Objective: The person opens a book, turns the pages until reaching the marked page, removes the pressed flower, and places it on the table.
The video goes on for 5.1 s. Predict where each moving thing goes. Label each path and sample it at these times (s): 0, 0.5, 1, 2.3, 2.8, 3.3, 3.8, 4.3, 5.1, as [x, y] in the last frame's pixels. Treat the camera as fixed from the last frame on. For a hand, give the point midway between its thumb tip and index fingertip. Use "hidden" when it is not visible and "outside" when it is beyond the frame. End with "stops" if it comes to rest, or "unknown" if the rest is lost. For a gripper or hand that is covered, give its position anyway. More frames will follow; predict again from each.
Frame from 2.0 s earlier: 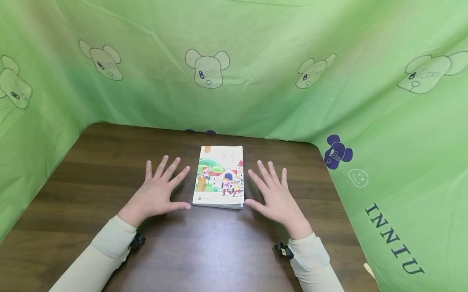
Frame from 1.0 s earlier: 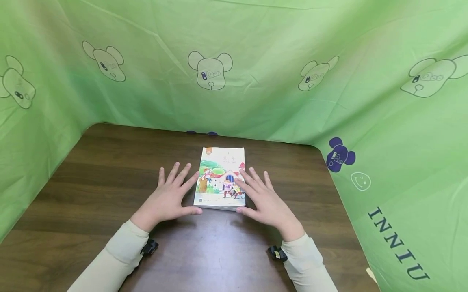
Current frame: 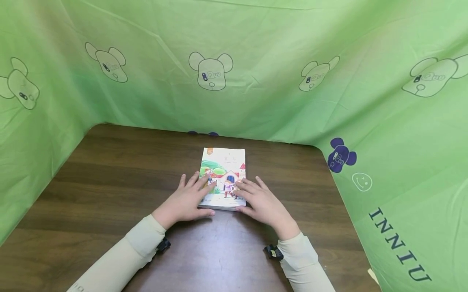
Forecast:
illustrated paperback book: [222, 178] [222, 178] [221, 178] [220, 179] [216, 179] [204, 178] [201, 178] [200, 178] [198, 180]

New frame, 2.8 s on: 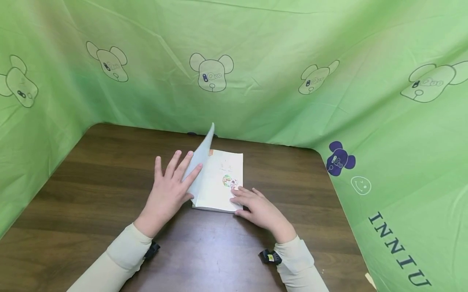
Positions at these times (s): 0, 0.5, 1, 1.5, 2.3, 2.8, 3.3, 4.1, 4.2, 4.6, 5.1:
illustrated paperback book: [215, 180] [202, 179] [199, 179] [199, 179] stops
left hand: [209, 182] [202, 189] [203, 197] [207, 199] [210, 202] [215, 205] [214, 203] [197, 177] [198, 178] [199, 180] [201, 185]
right hand: [246, 207] [246, 207] [247, 207] [248, 209] [247, 209] [247, 200] [248, 196] [250, 194] [249, 196] [242, 204] [241, 206]

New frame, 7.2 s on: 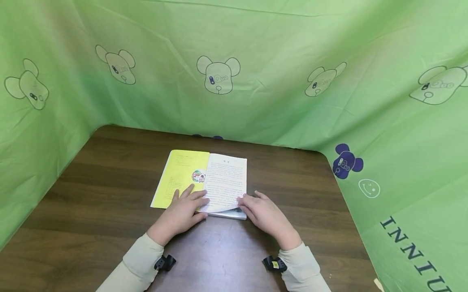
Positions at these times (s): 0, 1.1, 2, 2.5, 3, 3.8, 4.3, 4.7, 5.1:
left hand: [220, 208] [211, 185] [209, 190] [208, 197] [212, 199] [215, 206] [220, 208] [220, 207] [218, 200]
right hand: [252, 206] [254, 199] [249, 206] [248, 210] [249, 211] [254, 206] [254, 202] [254, 203] [258, 197]

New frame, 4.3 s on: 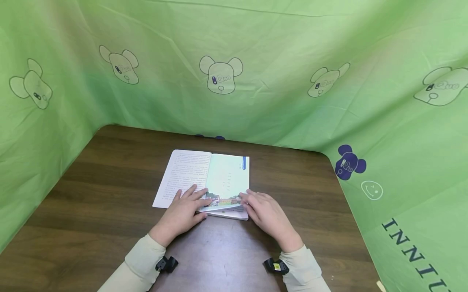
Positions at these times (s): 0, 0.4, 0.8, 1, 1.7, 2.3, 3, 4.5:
left hand: [222, 208] [222, 207] [220, 200] [218, 192] [208, 186] [215, 197] [214, 199] [219, 199]
right hand: [255, 203] [256, 204] [260, 198] [259, 197] [250, 211] [252, 212] [255, 214] [259, 196]

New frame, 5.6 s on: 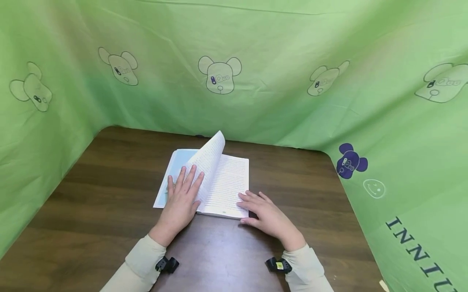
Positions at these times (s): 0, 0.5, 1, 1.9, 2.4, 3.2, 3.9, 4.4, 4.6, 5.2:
left hand: [213, 188] [215, 193] [212, 195] [216, 198] [222, 206] [223, 205] [214, 188] [215, 190] [216, 194] [217, 202]
right hand: [252, 212] [252, 213] [253, 213] [258, 214] [256, 205] [255, 200] [258, 196] [251, 207] [251, 211] [252, 214]

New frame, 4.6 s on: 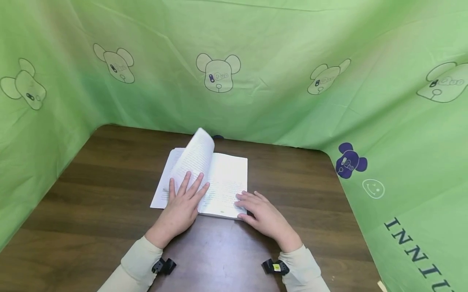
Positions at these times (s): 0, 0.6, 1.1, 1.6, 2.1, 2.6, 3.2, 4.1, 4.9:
left hand: [214, 194] [215, 202] [218, 203] [221, 207] [222, 207] [218, 202] [211, 188] [211, 190] [211, 197]
right hand: [250, 211] [250, 214] [253, 215] [254, 211] [253, 203] [258, 195] [252, 203] [250, 211] [253, 216]

